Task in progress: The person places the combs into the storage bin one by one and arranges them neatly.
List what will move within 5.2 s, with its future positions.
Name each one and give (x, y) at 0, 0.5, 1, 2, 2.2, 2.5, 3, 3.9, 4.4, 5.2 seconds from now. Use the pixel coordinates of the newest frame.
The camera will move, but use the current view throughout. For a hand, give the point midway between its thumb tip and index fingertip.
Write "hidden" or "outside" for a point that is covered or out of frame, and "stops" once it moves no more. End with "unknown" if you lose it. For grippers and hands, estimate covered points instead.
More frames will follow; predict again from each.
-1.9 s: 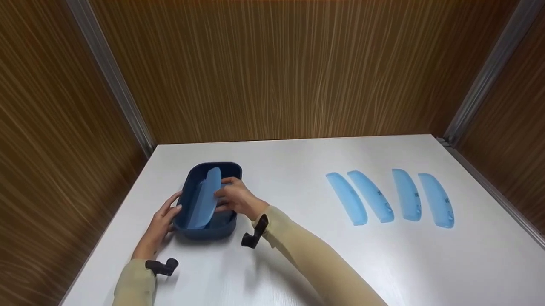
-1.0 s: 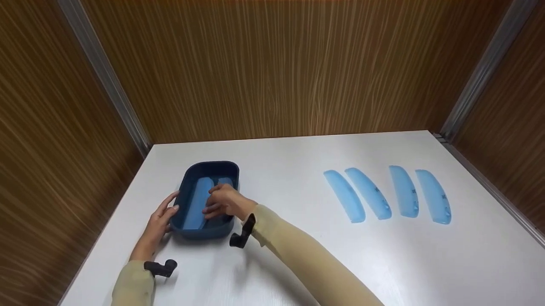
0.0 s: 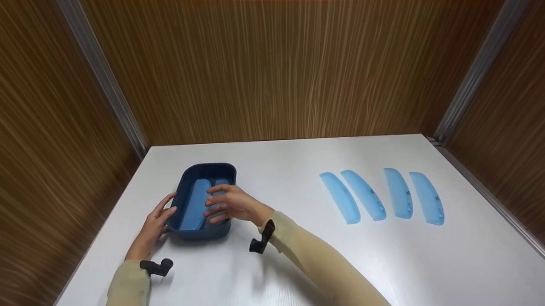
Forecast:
right hand: (213, 193) (223, 194) (237, 190) (261, 185) (268, 184) (279, 183) (291, 184) (313, 188) (327, 187) (350, 183)

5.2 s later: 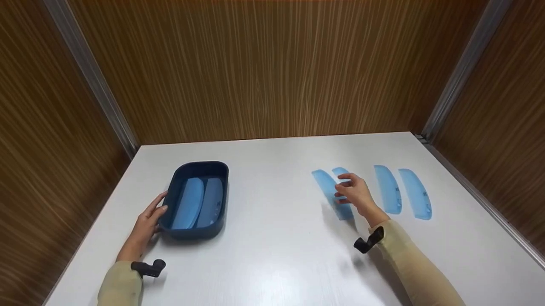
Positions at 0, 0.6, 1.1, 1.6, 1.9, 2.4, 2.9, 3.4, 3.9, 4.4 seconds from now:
light blue plastic comb: (333, 194) (333, 194) (332, 193) (331, 193) (330, 193) (332, 195) (330, 195) (328, 191) (321, 186) (313, 185)
right hand: (341, 180) (343, 185) (341, 188) (339, 189) (339, 189) (340, 187) (340, 186) (338, 183) (331, 182) (323, 181)

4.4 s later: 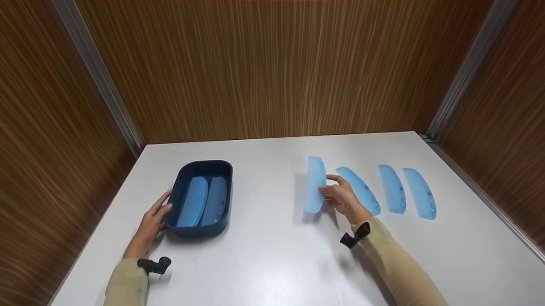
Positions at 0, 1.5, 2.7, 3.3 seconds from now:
light blue plastic comb: (316, 184) (285, 188) (259, 191) (245, 191)
right hand: (326, 181) (297, 184) (270, 185) (257, 184)

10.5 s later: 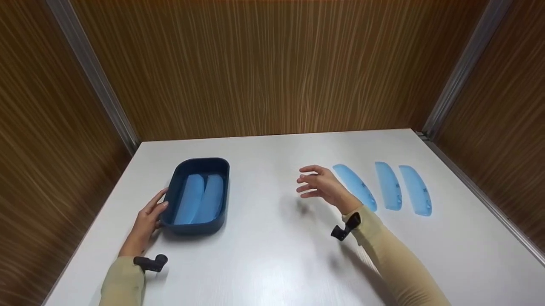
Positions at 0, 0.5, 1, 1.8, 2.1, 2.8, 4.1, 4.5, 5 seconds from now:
light blue plastic comb: (357, 187) (357, 187) (357, 187) (357, 187) (357, 187) (357, 187) (357, 187) (341, 180) (345, 182)
right hand: (305, 172) (314, 175) (322, 178) (334, 177) (339, 177) (356, 173) (362, 181) stops

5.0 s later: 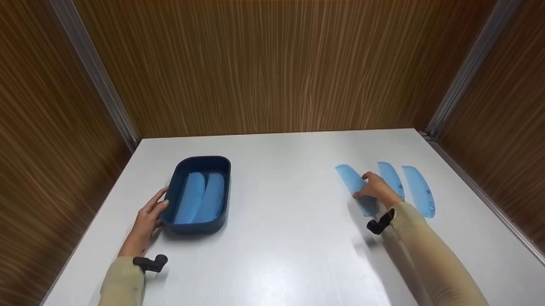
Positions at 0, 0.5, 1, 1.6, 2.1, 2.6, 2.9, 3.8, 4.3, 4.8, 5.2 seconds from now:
light blue plastic comb: (356, 189) (362, 195) (359, 198) (354, 198) (349, 195) (340, 195) (335, 193) (312, 192) (301, 191) (289, 192) (275, 193)
right hand: (363, 185) (366, 186) (367, 186) (360, 185) (354, 184) (344, 184) (339, 184) (320, 184) (309, 184) (299, 184) (290, 183)

